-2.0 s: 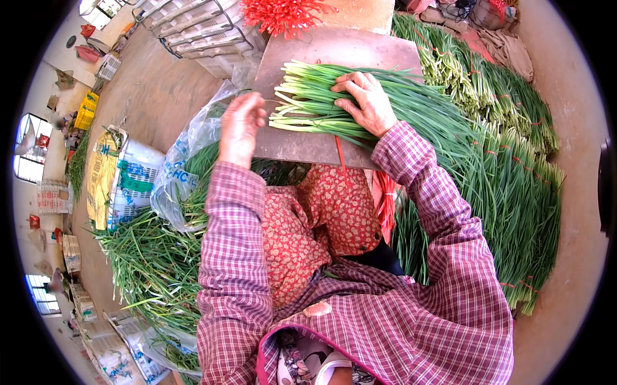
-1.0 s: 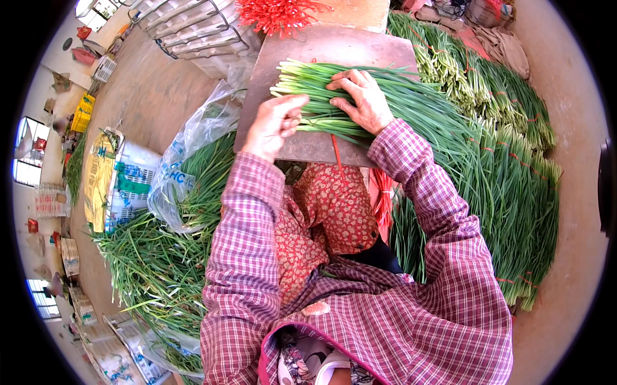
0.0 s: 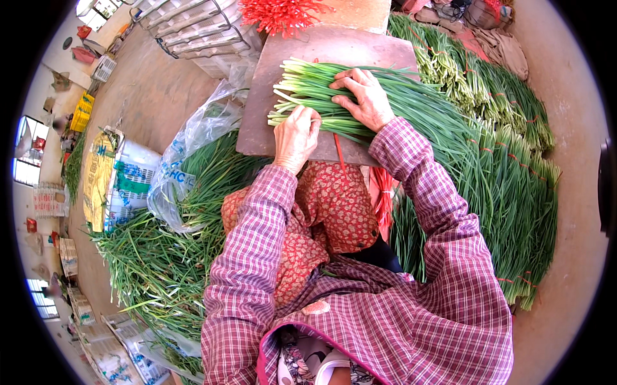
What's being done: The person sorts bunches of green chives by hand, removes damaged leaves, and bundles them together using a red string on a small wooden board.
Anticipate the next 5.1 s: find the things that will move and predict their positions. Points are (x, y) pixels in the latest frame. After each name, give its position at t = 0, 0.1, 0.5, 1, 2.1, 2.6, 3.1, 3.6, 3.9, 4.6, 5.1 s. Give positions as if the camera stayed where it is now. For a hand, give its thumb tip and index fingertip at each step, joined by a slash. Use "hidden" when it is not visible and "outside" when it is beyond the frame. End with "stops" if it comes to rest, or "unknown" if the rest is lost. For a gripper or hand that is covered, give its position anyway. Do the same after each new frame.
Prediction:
left hand: (317, 120)/(315, 116) (319, 116)/(317, 113) (316, 125)/(315, 126) (318, 122)/(316, 121) (120, 238)/(119, 238) (194, 219)/(190, 212) (317, 111)/(315, 113) (158, 224)/(167, 232) (204, 253)/(202, 253) (216, 212)/(221, 221) (218, 213)/(221, 222)
right hand: (337, 98)/(336, 85) (336, 98)/(336, 85) (337, 98)/(334, 85) (334, 108)/(331, 93) (339, 121)/(336, 103) (343, 115)/(342, 101) (343, 117)/(341, 102) (332, 120)/(327, 98) (223, 181)/(213, 172) (220, 202)/(210, 178) (226, 206)/(213, 187)

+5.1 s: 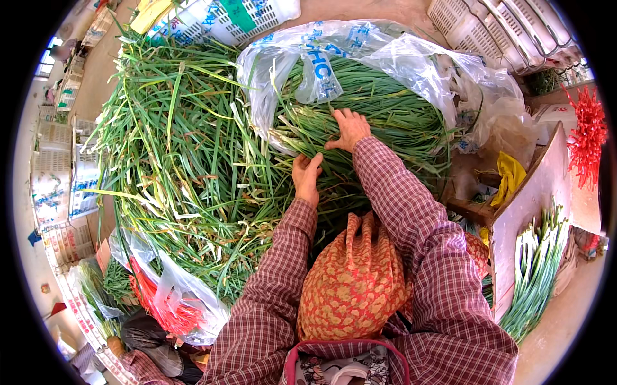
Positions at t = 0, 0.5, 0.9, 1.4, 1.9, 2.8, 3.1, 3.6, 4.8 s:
large bunch of untrimmed green chives: (345, 125) (369, 90) (357, 102) (208, 165) (114, 265) (171, 286) (183, 274) (188, 269) (195, 272)
left hand: (320, 152)/(303, 153) (321, 140)/(307, 138) (357, 135)/(314, 99) (134, 140)/(133, 95) (72, 292)/(72, 211) (191, 305)/(182, 260) (193, 299)/(188, 257) (215, 285)/(194, 259) (213, 294)/(198, 258)
right hand: (328, 146)/(334, 112) (363, 115)/(373, 94) (354, 131)/(367, 99) (327, 175)/(336, 122) (199, 279)/(188, 226) (156, 292)/(172, 259) (173, 218)/(170, 192) (194, 299)/(205, 206) (222, 215)/(229, 203)

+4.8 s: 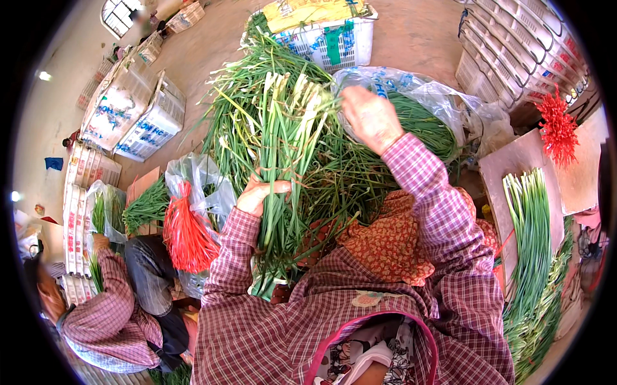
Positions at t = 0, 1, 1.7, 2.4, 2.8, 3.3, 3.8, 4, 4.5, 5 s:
large bunch of untrimmed green chives: (282, 164) (283, 165) (277, 165) (276, 167) (272, 169) (271, 163) (292, 156) (289, 157) (279, 158) (282, 154)
small handful of chive stalks: hidden hidden hidden hidden hidden (407, 126) (342, 129) (339, 105) (384, 108) (341, 147)
left hand: (286, 188)/(283, 163) (290, 188)/(284, 168) (281, 181)/(279, 169) (282, 182)/(282, 174) (280, 186)/(277, 171) (284, 181)/(281, 165) (306, 179)/(297, 161) (298, 177)/(290, 163) (284, 176)/(285, 165) (290, 164)/(294, 152)
right hand: (348, 101)/(353, 98) (349, 82)/(348, 79) (326, 129)/(327, 128) (312, 134)/(313, 127) (334, 120)/(341, 109) (412, 51)/(409, 53) (313, 106)/(324, 103) (367, 57)/(367, 55) (357, 72)/(360, 69) (299, 135)/(302, 126)

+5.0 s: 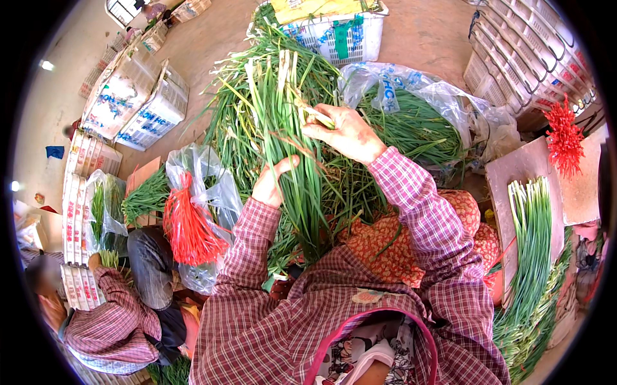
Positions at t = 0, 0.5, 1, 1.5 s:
large bunch of untrimmed green chives: (287, 149) (281, 149) (289, 152) (255, 149)
small handful of chive stalks: (349, 144) (404, 115) (353, 150) (365, 148)
left hand: (295, 159)/(300, 147) (293, 162)/(290, 150) (298, 159)/(294, 148) (266, 156)/(270, 153)
right hand: (306, 130)/(309, 120) (355, 89)/(364, 81) (312, 134)/(317, 132) (363, 102)/(362, 103)

